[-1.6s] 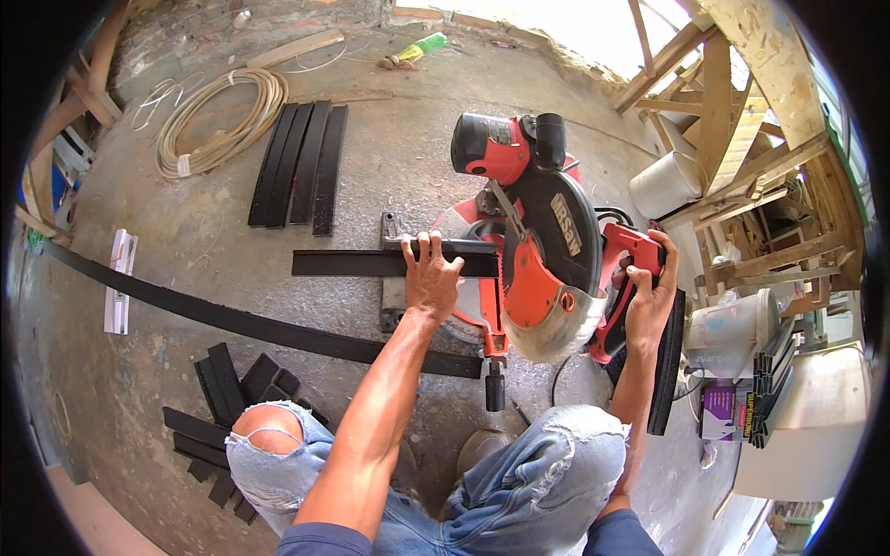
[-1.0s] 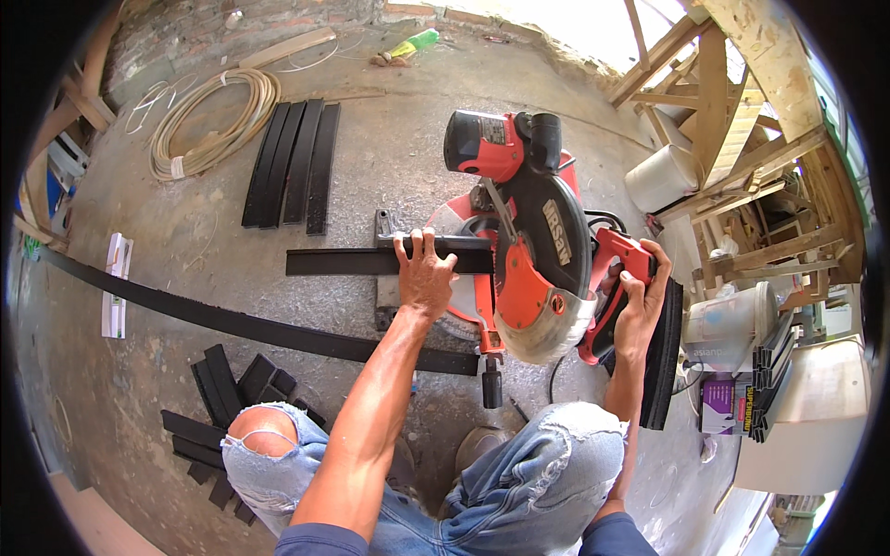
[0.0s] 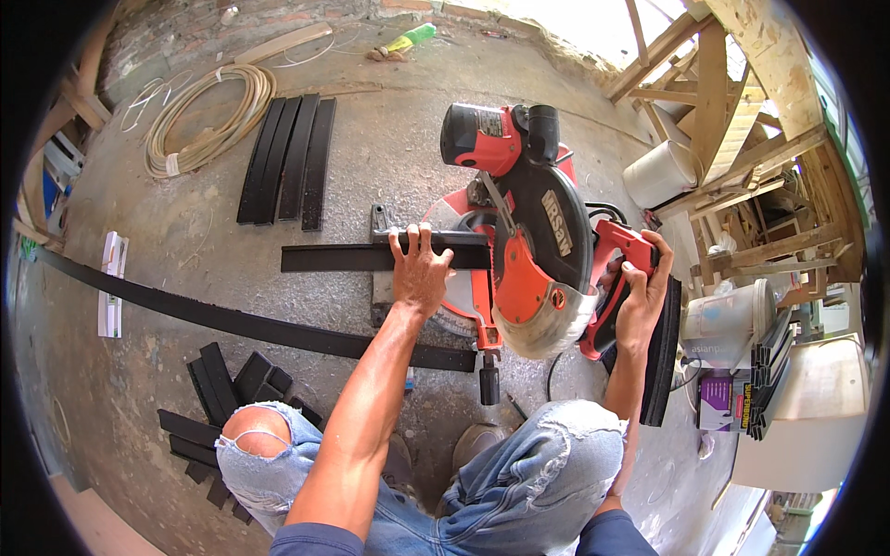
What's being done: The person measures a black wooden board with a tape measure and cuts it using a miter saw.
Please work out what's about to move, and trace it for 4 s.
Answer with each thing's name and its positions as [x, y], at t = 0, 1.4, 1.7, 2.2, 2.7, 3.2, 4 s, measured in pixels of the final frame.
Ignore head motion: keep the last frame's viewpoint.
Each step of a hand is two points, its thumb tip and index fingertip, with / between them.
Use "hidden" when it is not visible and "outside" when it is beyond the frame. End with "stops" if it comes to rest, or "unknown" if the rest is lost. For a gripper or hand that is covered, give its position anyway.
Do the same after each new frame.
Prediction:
right hand: [630, 268]/[642, 233] [661, 246]/[643, 230] [661, 245]/[643, 230] [662, 245]/[643, 230] [661, 245]/[643, 230] [664, 253]/[643, 235] [667, 221]/[649, 203]

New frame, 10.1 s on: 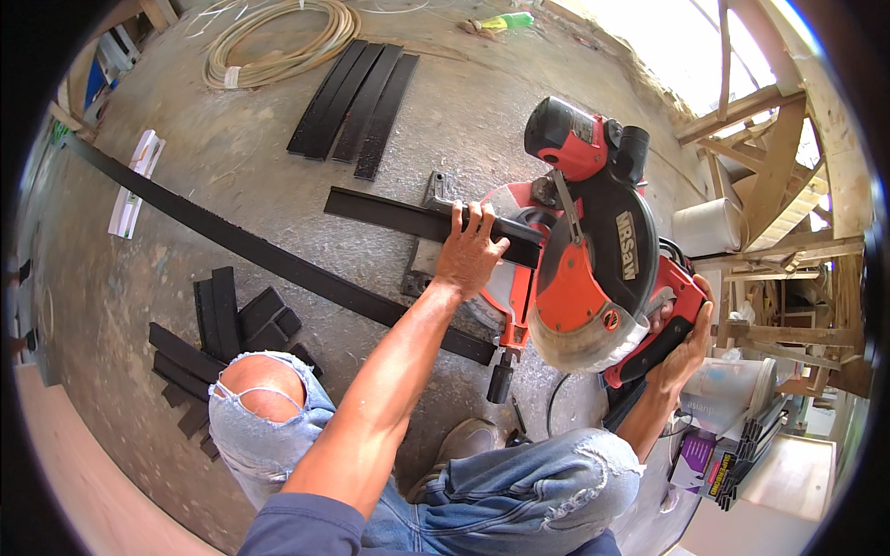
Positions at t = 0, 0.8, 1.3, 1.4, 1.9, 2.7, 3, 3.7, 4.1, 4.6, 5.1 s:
red and black miter saw: [595, 253] [586, 252] [587, 250] [594, 244] [589, 250] [603, 219] [613, 219] [609, 204] stops
short black board: [432, 224] [437, 223] [439, 223] [437, 223] [434, 224] [433, 223] [433, 221] [310, 138] [231, 90] [416, 153] [488, 224]
black and yellow tape measure: hidden hidden hidden hidden hidden hidden hidden [539, 445] [582, 438] [705, 403] [579, 337]
left hand: [498, 259]/[498, 240] [502, 256]/[502, 239] [503, 257]/[503, 240] [502, 259]/[503, 241] [500, 258]/[500, 241] [497, 260]/[496, 239] [390, 212]/[354, 231] [269, 85]/[264, 95] [249, 86]/[238, 95] [469, 171]/[458, 184] [561, 272]/[539, 246]
right hand: [713, 304]/[694, 277] [702, 322]/[688, 294] [698, 325]/[683, 296] [716, 293]/[698, 268] [708, 310]/[690, 283] [729, 210]/[710, 193] [730, 192]/[707, 182] [550, 397]/[563, 374] [537, 437]/[545, 413] [697, 400]/[727, 311] [542, 311]/[603, 223]

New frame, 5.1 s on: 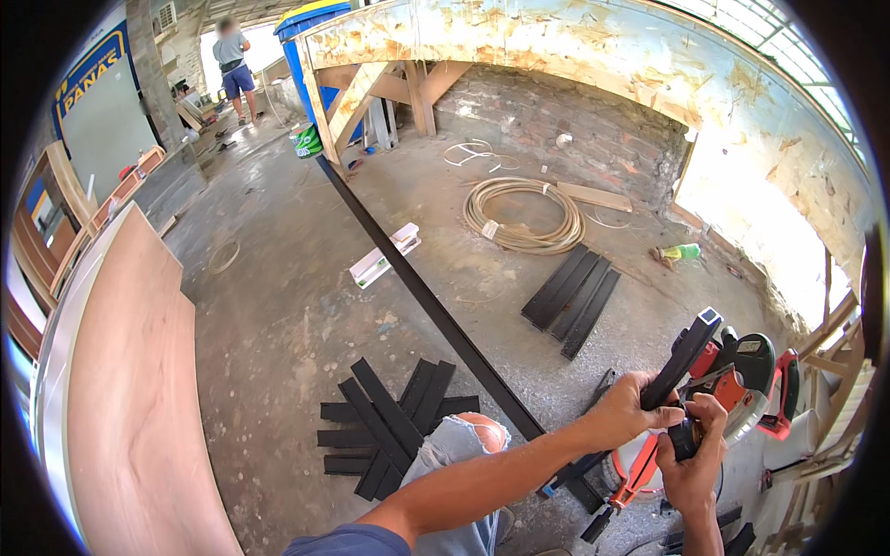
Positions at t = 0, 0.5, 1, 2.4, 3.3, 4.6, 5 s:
short black board: [656, 389] [547, 307] [601, 334] [539, 337] [555, 337] [394, 438] [401, 474]
black and yellow tape measure: [683, 438] [656, 462] [648, 448] [673, 458] [686, 446] [623, 524] [630, 523]
left hand: [681, 414]/[673, 404] [532, 247]/[543, 260] [519, 269]/[587, 284] [406, 223]/[479, 230] [401, 218]/[487, 223] [414, 408]/[417, 420] [465, 485]/[448, 452]
right hand: [665, 439]/[702, 396] [649, 467]/[651, 446] [637, 455]/[641, 430] [657, 466]/[678, 429] [662, 461]/[679, 417] [616, 544]/[603, 498] [624, 540]/[620, 493]

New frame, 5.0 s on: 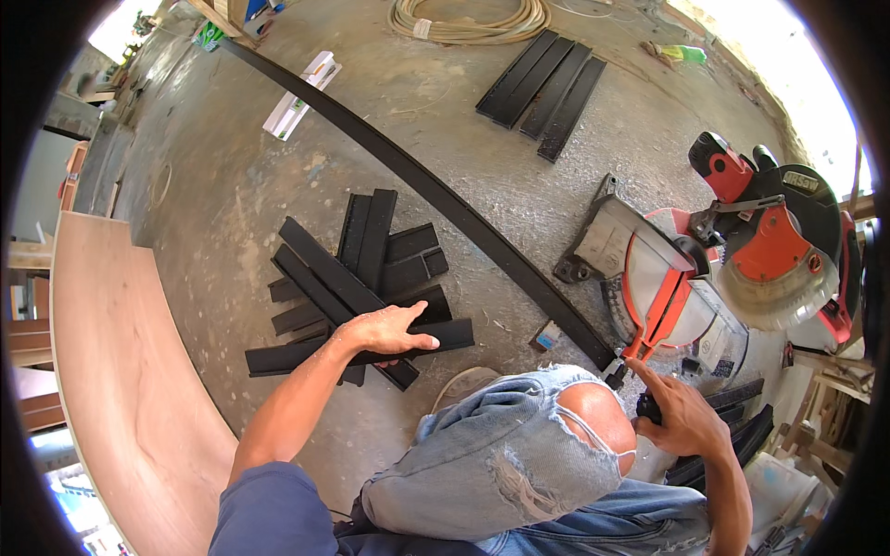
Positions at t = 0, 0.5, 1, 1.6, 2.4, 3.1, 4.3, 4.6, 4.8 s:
short black board: [362, 347] [361, 312] [357, 304] [356, 292] [315, 259] [340, 259] hidden hidden hidden
long black board: [431, 188] [431, 188] [431, 188] [431, 188] [431, 188] [431, 188] [460, 226] [458, 225] [471, 223]
black and yellow tape measure: [648, 409] [652, 405] [655, 400] [654, 399] [662, 393] [696, 425] hidden hidden hidden
left hand: [437, 347]/[417, 303] [426, 292]/[411, 259] [423, 277]/[400, 244] [381, 261]/[366, 248] [331, 217]/[318, 217] [341, 186]/[333, 173] [443, 213]/[456, 201] [449, 216]/[461, 205] [458, 218]/[455, 158]
right hand: [640, 429]/[635, 358] [644, 426]/[641, 355] [646, 426]/[642, 355] [644, 421]/[642, 353] [650, 417]/[653, 349] [685, 428]/[707, 389] [591, 366]/[619, 334] [591, 349]/[608, 332] [594, 345]/[606, 334]

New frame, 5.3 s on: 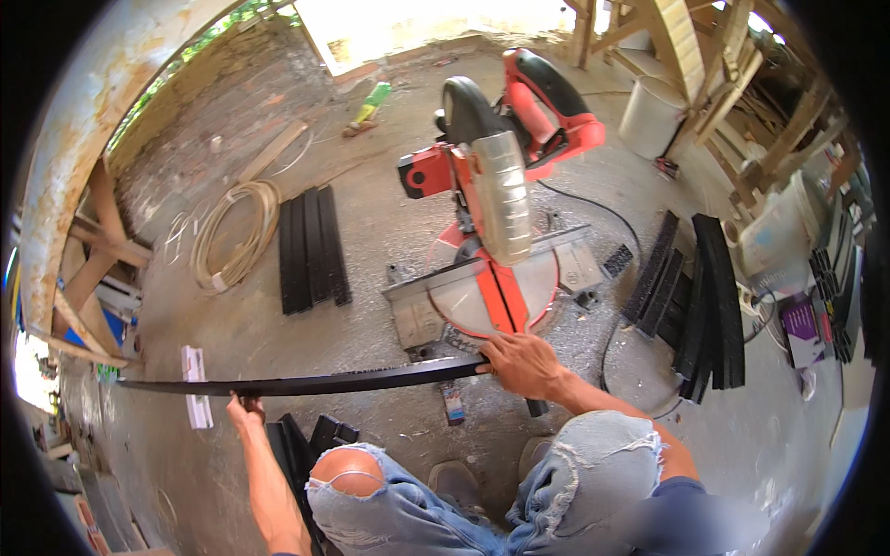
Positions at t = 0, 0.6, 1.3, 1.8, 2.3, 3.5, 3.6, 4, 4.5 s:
long black board: [313, 384] [393, 319] [414, 305] [422, 306] [426, 303] [434, 299] stops
black and yellow tape measure: hidden hidden hidden hidden [585, 451] [587, 450] [584, 448] [508, 398] [484, 381]
left hand: [227, 388]/[235, 384] [318, 341]/[322, 334] [347, 330]/[353, 326] [344, 331]/[349, 327] [342, 333]/[344, 331] [327, 330]/[328, 324] [342, 322]/[346, 313] [533, 415]/[527, 363] [501, 388]/[497, 341]
right hand: [481, 368]/[489, 352] [604, 248]/[615, 232] [607, 234]/[633, 215] [637, 224]/[628, 217] [639, 225]/[627, 225] [584, 462]/[596, 433] [577, 464]/[591, 434] [503, 428]/[521, 378] [506, 376]/[509, 365]

